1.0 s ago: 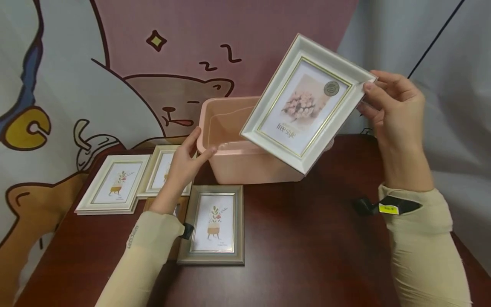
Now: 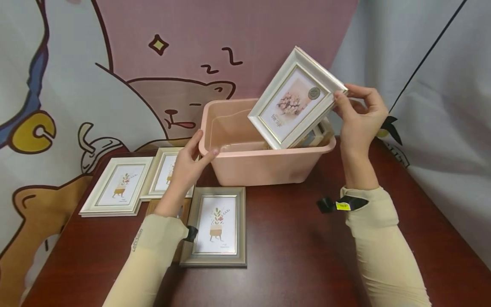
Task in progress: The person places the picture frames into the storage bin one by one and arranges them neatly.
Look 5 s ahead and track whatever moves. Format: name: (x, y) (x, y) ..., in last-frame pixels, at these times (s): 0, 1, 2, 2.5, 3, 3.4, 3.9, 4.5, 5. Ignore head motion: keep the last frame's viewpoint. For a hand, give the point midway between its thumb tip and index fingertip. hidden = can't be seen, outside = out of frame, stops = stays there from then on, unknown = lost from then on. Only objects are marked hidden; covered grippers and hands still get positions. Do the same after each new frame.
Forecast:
white picture frame with pink flower photo: (294, 101) (284, 126) (280, 130) stops
gray-gold picture frame with plant print: (216, 226) (216, 226) (216, 226) (216, 226) (216, 226) (218, 228) (222, 231) (235, 225) (246, 221)
right hand: (347, 87) (308, 126) (305, 140) (272, 174) (249, 194) (250, 200) (252, 200) (262, 188) (277, 182)

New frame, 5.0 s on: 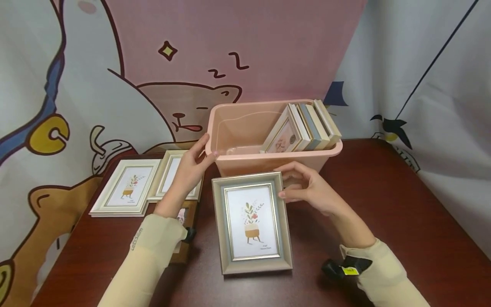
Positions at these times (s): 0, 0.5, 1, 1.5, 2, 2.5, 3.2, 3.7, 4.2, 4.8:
gray-gold picture frame with plant print: (251, 223) (263, 191) (284, 114) (286, 96) (275, 123) (278, 127) (275, 135) stops
right hand: (283, 185) (309, 156) (350, 97) (332, 93) (301, 123) (294, 132) (307, 136) (334, 137) (336, 141) (336, 140)

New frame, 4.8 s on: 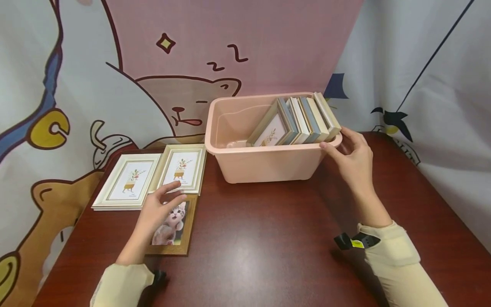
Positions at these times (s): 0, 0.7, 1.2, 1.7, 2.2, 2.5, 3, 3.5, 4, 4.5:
small wooden picture frame with kitten photo: (170, 225) (170, 225) (171, 224) (170, 229) (178, 210) (178, 189) (181, 145) (220, 97) (258, 107) (278, 121)
left hand: (187, 189) (194, 208) (197, 212) (195, 219) (189, 213) (185, 199) (189, 164) (229, 119) (265, 123) (283, 134)

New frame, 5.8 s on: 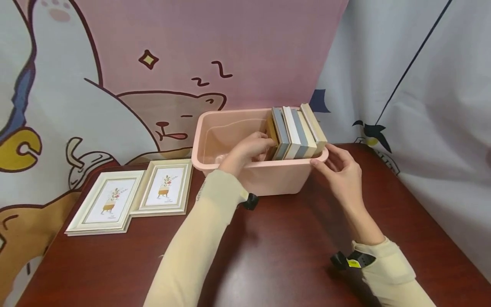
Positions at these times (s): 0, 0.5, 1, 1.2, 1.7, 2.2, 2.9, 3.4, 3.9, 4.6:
small wooden picture frame with kitten photo: (270, 139) (260, 146) stops
cream picture frame with plant print: (165, 187) (165, 187) (165, 187) (165, 187) (165, 187) (165, 187) (164, 188) (167, 186) (164, 178) (137, 129)
left hand: (280, 143) (259, 131) (198, 130) (182, 141) (183, 167) (191, 177) (193, 181) (195, 186) (184, 185) (165, 154)

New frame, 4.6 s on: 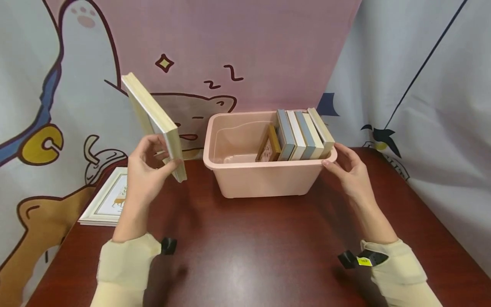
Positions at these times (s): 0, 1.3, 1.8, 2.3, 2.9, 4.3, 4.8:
cream picture frame with plant print: (156, 126) (271, 133) (272, 138) (268, 140) stops
white picture frame with plant print: (116, 196) (116, 196) (116, 196) (116, 196) (116, 196) (126, 195) (143, 191)
left hand: (179, 152) (274, 152) (277, 147) (249, 124) (177, 143) (157, 191) (166, 188)

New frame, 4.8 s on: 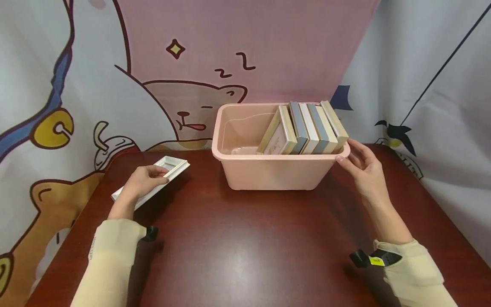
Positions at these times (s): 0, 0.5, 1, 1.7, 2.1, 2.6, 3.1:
white picture frame with plant print: (151, 181) (161, 188) (164, 191) (166, 180) (169, 160) (175, 99) (224, 83)
left hand: (174, 179) (185, 192) (192, 196) (189, 189) (185, 169) (192, 124) (233, 108)

